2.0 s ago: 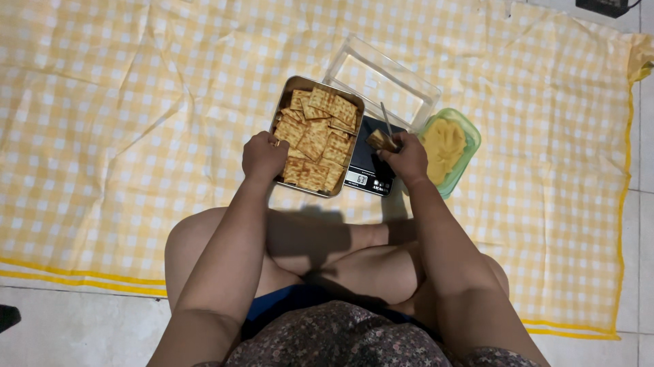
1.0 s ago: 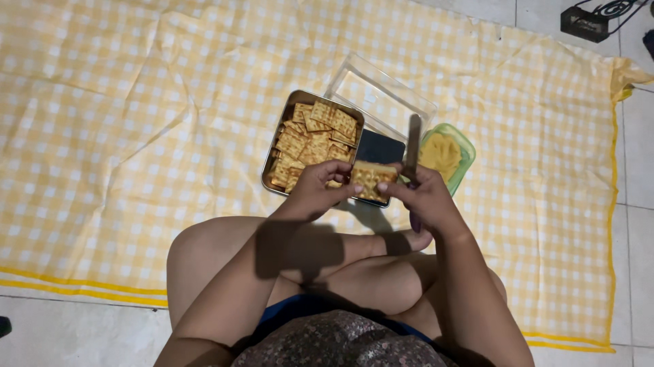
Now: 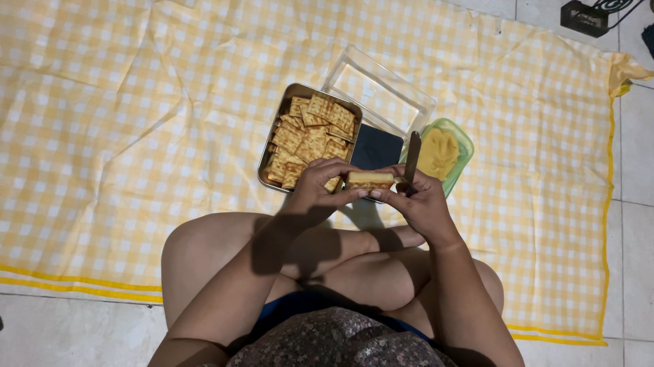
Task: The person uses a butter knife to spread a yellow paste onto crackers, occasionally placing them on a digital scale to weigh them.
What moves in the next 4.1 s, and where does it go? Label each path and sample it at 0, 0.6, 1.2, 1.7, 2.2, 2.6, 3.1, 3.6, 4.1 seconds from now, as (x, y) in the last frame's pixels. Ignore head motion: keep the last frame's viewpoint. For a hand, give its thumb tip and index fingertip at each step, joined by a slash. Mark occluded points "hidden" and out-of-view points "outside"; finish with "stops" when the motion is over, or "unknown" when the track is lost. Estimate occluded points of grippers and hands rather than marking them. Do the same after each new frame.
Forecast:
cracker sandwich with yellow filling: (370, 181) (369, 181) (369, 180) (361, 177) (340, 163) (335, 161) stops
butter knife with purple handle: (409, 177) (408, 177) (408, 177) (407, 174) (397, 175) (388, 173) (382, 173) (378, 179) (374, 181)
left hand: (363, 192)/(361, 174) (364, 193)/(360, 175) (364, 194)/(360, 176) (360, 181)/(358, 167) (339, 158)/(344, 158) (333, 152)/(339, 155) stops
right hand: (364, 192)/(371, 169) (365, 194)/(371, 171) (365, 194)/(372, 174) (376, 183)/(384, 170) (402, 175)/(393, 185) (391, 174)/(384, 180) (382, 178)/(378, 183) (377, 181)/(378, 188) (373, 184)/(373, 190)

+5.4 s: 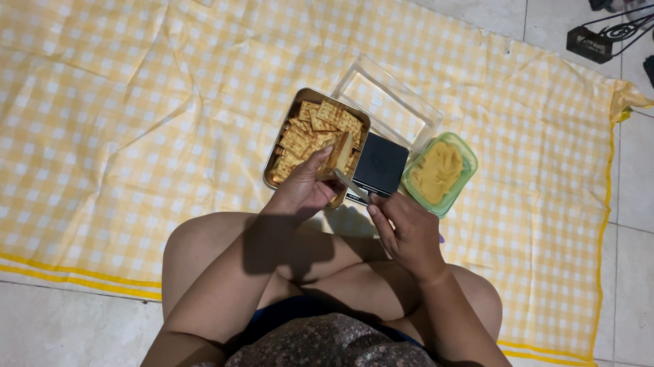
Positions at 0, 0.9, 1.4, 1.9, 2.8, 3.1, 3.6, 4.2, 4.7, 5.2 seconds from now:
butter knife with purple handle: (378, 204) (379, 192) (377, 193) (363, 202) (371, 200) (372, 198) (380, 192) (365, 198) (357, 203) (374, 194)
left hand: (332, 152)/(343, 157) (332, 154)/(329, 170) (329, 153)/(328, 166) (323, 149)/(324, 160) (330, 151)/(327, 166) (330, 150)/(327, 164) (332, 151)/(332, 163) (329, 147)/(330, 161) (324, 150)/(327, 160) (335, 152)/(331, 165)
right hand: (373, 208)/(373, 208) (370, 193)/(375, 197) (364, 195)/(371, 194) (352, 202)/(360, 200) (363, 202)/(365, 213) (365, 199)/(367, 208) (372, 192)/(376, 195) (355, 200)/(361, 202) (347, 206)/(353, 208) (369, 195)/(367, 208)

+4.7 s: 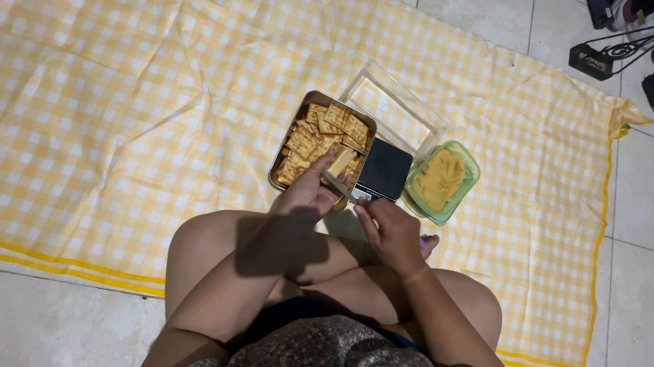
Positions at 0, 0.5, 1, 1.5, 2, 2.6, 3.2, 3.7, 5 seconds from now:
butter knife with purple handle: (365, 206) (381, 198) (385, 196) (381, 198) (369, 204) (371, 202) (431, 190) (428, 212) (431, 223)
right hand: (355, 209)/(360, 211) (377, 199)/(374, 211) (381, 197)/(378, 205) (373, 199)/(375, 198) (360, 206)/(363, 207) (361, 207)/(363, 212) (431, 186)/(424, 196) (423, 222)/(429, 226) (434, 230)/(432, 230)

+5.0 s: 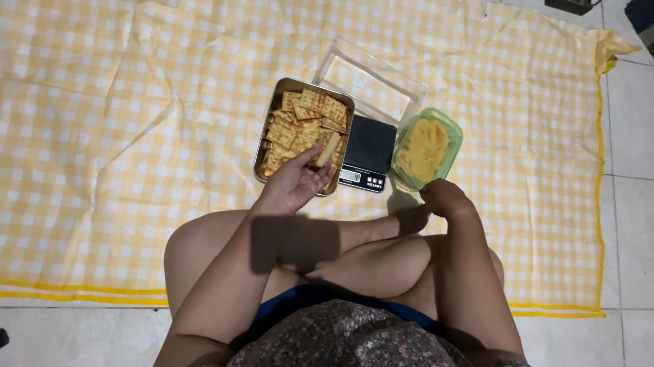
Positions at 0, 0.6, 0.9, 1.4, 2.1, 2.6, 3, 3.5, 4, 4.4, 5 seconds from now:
butter knife with purple handle: (424, 192) (376, 169) (370, 166) (358, 175) (351, 181) (356, 179) (362, 170) (361, 171) (351, 179) stops
right hand: (427, 198)/(426, 199) (373, 167)/(373, 177) (365, 165)/(364, 170) (351, 177)/(353, 182) (345, 184)/(347, 185) (350, 179)/(350, 186) (355, 172)/(355, 175) (356, 172)/(354, 176) (346, 183)/(345, 183) (346, 180)/(346, 185) (350, 178)/(350, 193)

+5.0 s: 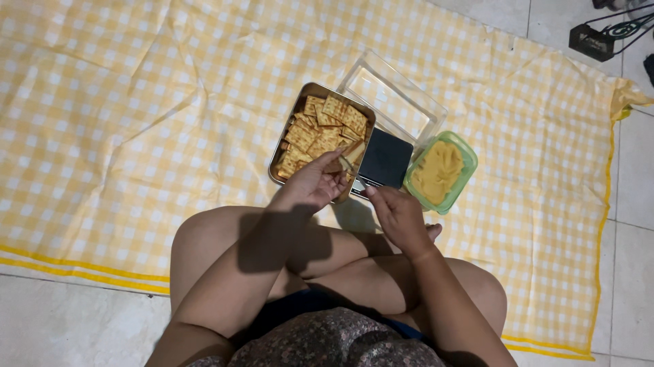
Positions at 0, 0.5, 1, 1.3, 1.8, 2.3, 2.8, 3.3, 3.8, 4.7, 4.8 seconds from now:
cracker sandwich with yellow filling: (347, 157) (340, 158) (336, 163) (339, 162) (340, 162) (341, 161) (339, 162) (338, 162) (340, 162) (368, 177) (369, 177)
butter knife with purple handle: (373, 190) (387, 193) (436, 206) (427, 210) (423, 220) (424, 207) (422, 223) (421, 222) (411, 194) (406, 178) (407, 179)
left hand: (341, 147)/(337, 162) (339, 148)/(335, 162) (346, 157)/(327, 161) (345, 160)/(326, 161) (346, 159)/(325, 160) (346, 160)/(327, 160) (345, 159)/(326, 159) (344, 159)/(325, 160) (343, 163)/(328, 162) (364, 176)/(359, 168) (364, 177)/(359, 169)
right hand: (370, 191)/(368, 205) (383, 188)/(380, 216) (431, 210)/(437, 218) (421, 220)/(428, 223) (424, 229)/(427, 232) (415, 216)/(422, 217) (418, 242)/(422, 240) (430, 235)/(427, 231) (399, 201)/(411, 213) (375, 177)/(383, 180) (374, 179)/(382, 180)

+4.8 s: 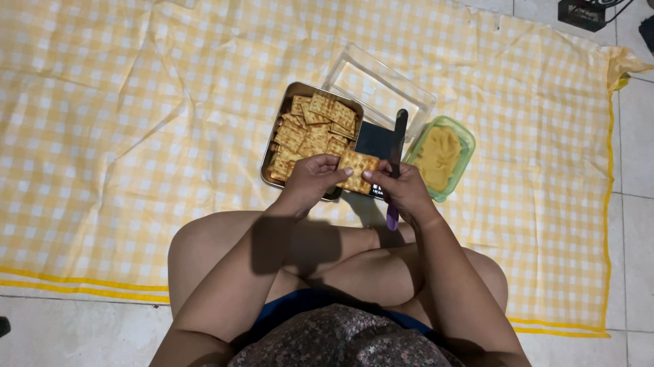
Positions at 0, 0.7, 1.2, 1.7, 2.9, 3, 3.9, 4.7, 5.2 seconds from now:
cracker sandwich with yellow filling: (358, 171) (367, 174) (368, 173) (369, 174) (355, 167) (356, 168) (348, 153) (340, 152) (336, 149)
butter knife with purple handle: (395, 169) (400, 170) (402, 170) (411, 168) (399, 172) (399, 171) (396, 166) (383, 167) (375, 174)
left hand: (351, 172)/(346, 164) (360, 183)/(358, 166) (362, 182)/(359, 162) (365, 185)/(360, 165) (364, 175)/(356, 160) (362, 176)/(356, 160) (345, 152)/(345, 150) (337, 143)/(344, 148) (335, 141)/(341, 147)
right hand: (363, 172)/(371, 172) (361, 184)/(371, 165) (364, 185)/(370, 164) (372, 188)/(377, 161) (362, 180)/(368, 162) (364, 180)/(371, 163) (402, 149)/(394, 148) (382, 171)/(377, 164) (374, 181)/(367, 175)

